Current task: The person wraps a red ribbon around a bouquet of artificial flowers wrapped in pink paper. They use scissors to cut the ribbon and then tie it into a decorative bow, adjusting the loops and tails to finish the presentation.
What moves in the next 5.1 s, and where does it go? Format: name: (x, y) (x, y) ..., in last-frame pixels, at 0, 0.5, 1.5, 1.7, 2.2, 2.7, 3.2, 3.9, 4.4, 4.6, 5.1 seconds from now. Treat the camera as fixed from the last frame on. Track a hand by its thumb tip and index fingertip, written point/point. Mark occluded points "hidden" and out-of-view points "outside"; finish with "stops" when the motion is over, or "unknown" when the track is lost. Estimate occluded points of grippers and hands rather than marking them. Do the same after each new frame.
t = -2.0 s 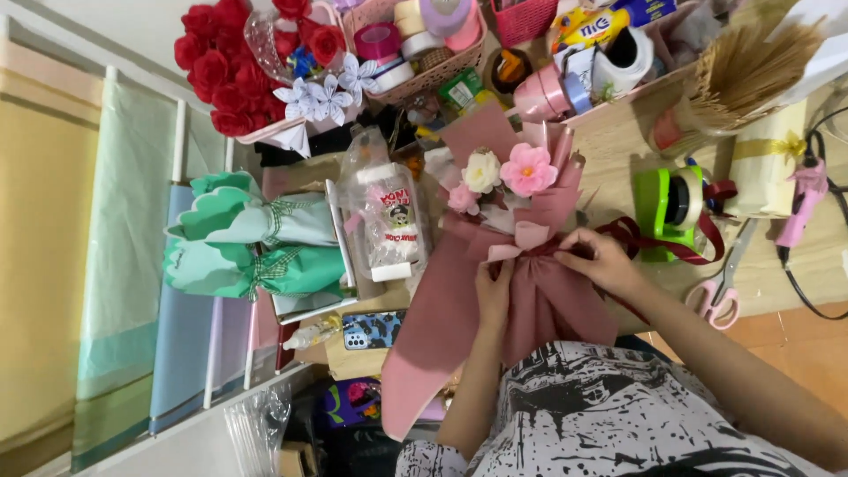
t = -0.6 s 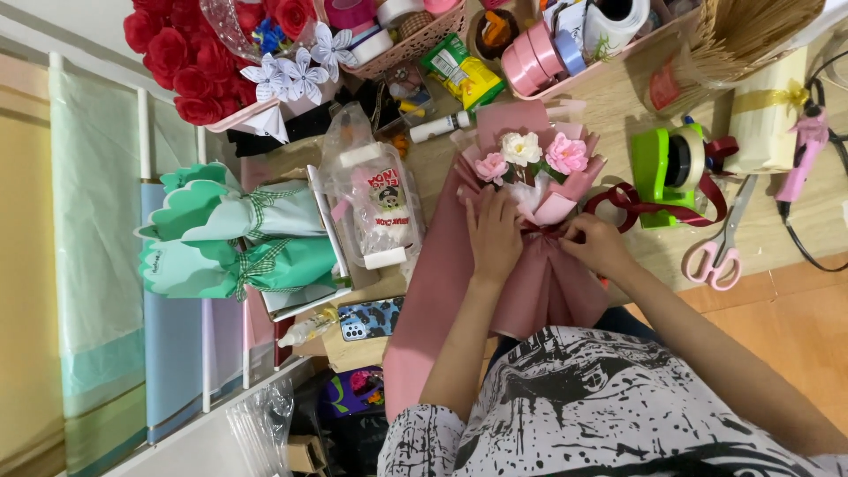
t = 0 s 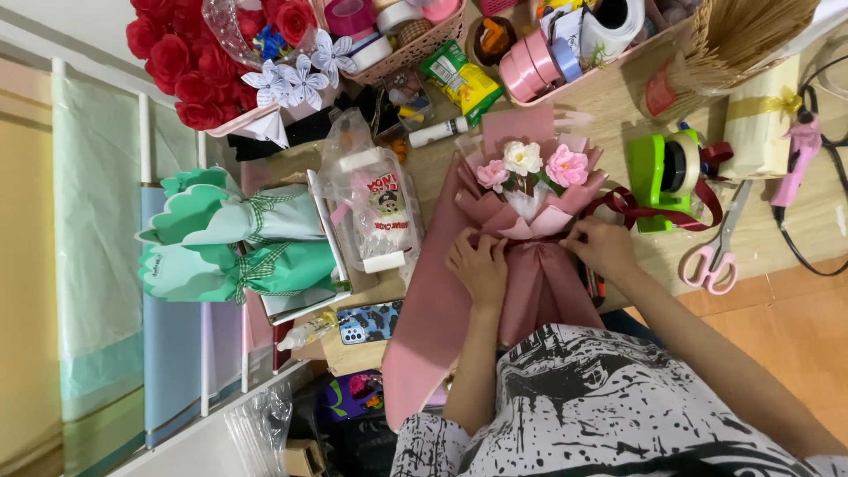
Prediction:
flower bouquet wrapped in pink paper: (533, 220) (534, 222) (532, 227) (532, 227) (532, 227) (532, 227) (532, 227) (532, 227) (532, 230) (534, 235) (523, 249)
length of dark red satin ribbon: (539, 240) (539, 240) (550, 272) (547, 298) (569, 331) (574, 346) (577, 349) (547, 274) (541, 254) (538, 257) (536, 262)
left hand: (503, 239)/(493, 247) (504, 242)/(490, 250) (479, 330)/(483, 304) (541, 360)/(545, 323) (576, 395)/(568, 348) (587, 429)/(579, 389) (598, 453)/(578, 401) (531, 275)/(520, 267) (505, 237)/(502, 246) (503, 243)/(494, 243) (503, 264)/(500, 257)
right hand: (564, 243)/(573, 243) (569, 239)/(576, 240) (657, 314)/(638, 310) (608, 337)/(584, 310) (621, 396)/(593, 370) (620, 429)/(595, 408) (617, 429)/(595, 409) (578, 262)/(579, 259) (558, 242)/(562, 245) (563, 246)/(570, 244) (571, 262)/(577, 264)

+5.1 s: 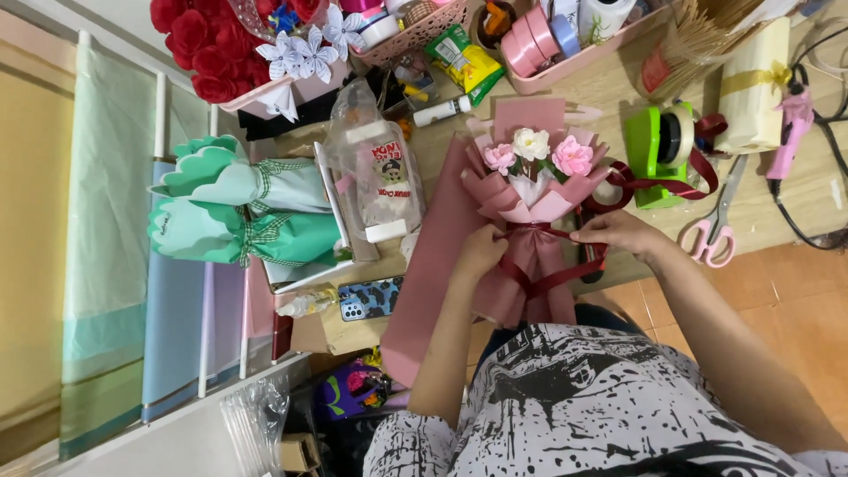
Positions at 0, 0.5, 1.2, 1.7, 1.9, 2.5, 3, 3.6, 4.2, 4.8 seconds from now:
length of dark red satin ribbon: (538, 237) (532, 236) (540, 235) (545, 236) (546, 239) (527, 233) (532, 227) (529, 231) (532, 228) (541, 220)
left hand: (505, 240)/(502, 235) (503, 222)/(498, 217) (482, 232)/(478, 223) (473, 245)/(477, 233) (457, 239)/(460, 217) (488, 246)/(486, 264) (508, 228)/(500, 233) (495, 221)/(488, 226) (494, 230)/(486, 226) (466, 202)/(458, 194)
right hand: (573, 235)/(579, 238) (560, 223)/(565, 227) (585, 234)/(594, 239) (665, 266)/(676, 276) (688, 269)/(686, 277) (673, 223)/(686, 203) (562, 226)/(569, 230) (550, 237)/(550, 234) (552, 229)/(556, 233) (664, 181)/(647, 172)

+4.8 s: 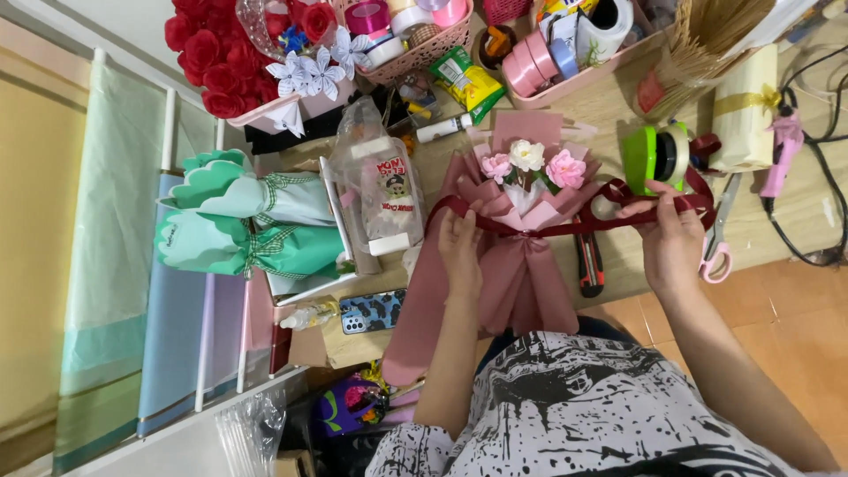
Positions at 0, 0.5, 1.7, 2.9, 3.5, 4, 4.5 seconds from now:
left hand: (471, 213)/(464, 206) (494, 190)/(486, 174) (567, 232)/(562, 217) (494, 177)/(499, 159) (517, 159)/(516, 146) (536, 138)/(538, 131) (505, 136)/(509, 127)
right hand: (667, 194)/(649, 185) (568, 183)/(590, 170) (546, 192)/(545, 227) (639, 272)/(643, 261) (554, 240)/(551, 235) (535, 255)/(542, 252) (553, 250)/(556, 254)

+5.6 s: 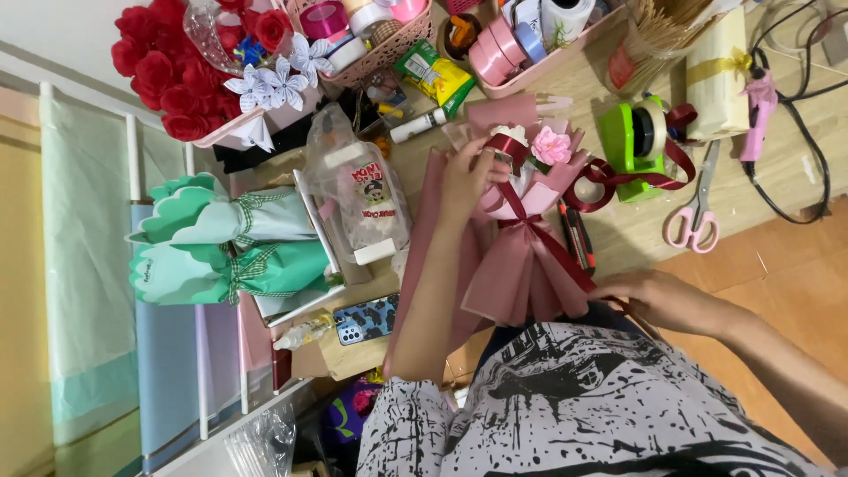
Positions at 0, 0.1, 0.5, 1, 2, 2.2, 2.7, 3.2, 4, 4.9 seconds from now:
length of dark red satin ribbon: (526, 220) (528, 223) (538, 248) (528, 242) (529, 243) (533, 244) (530, 258) (542, 245) (536, 242) (533, 237)
left hand: (491, 151)/(492, 138) (497, 160)/(505, 146) (545, 222)/(558, 221) (518, 279)/(513, 253) (527, 268)/(521, 247) (530, 278)/(525, 254) (513, 280)/(515, 263) (524, 284)/(529, 259) (538, 268)/(522, 245) (510, 245)/(501, 231)
right hand: (634, 297)/(587, 300) (618, 299)/(579, 302) (555, 233)/(530, 244) (549, 241)/(543, 241) (541, 271)/(545, 260) (539, 296)/(542, 269) (592, 301)/(579, 280) (592, 220)/(588, 220) (546, 234)/(541, 237) (564, 253)/(570, 262)

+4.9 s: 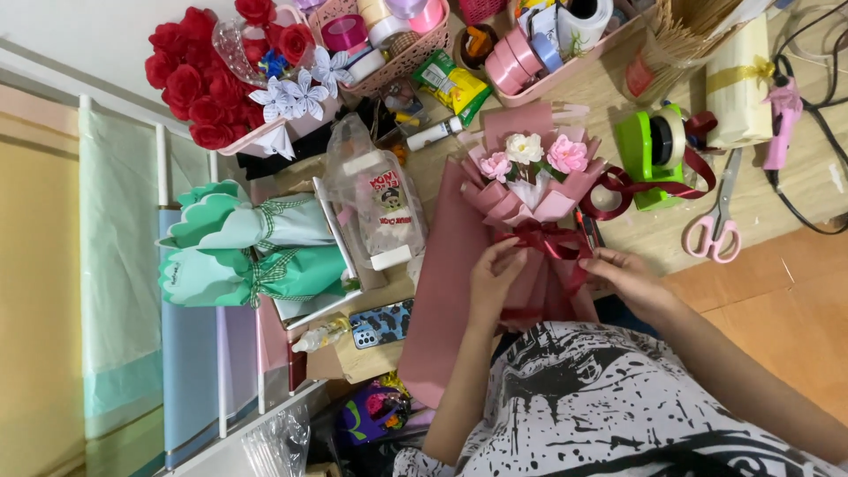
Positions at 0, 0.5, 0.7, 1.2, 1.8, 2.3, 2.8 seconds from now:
length of dark red satin ribbon: (547, 245) (546, 231) stops
left hand: (524, 253)/(515, 239) (458, 249)/(450, 246) (442, 257)/(436, 256) (392, 260)/(388, 254) (534, 237)/(514, 228) (507, 231)/(505, 229) (498, 243)/(499, 236)
right hand: (578, 261)/(584, 271) (634, 223)/(632, 216) (644, 217)/(644, 215) (645, 214)/(650, 216) (578, 216)/(579, 205) (565, 227)/(570, 222) (571, 234)/(574, 234)

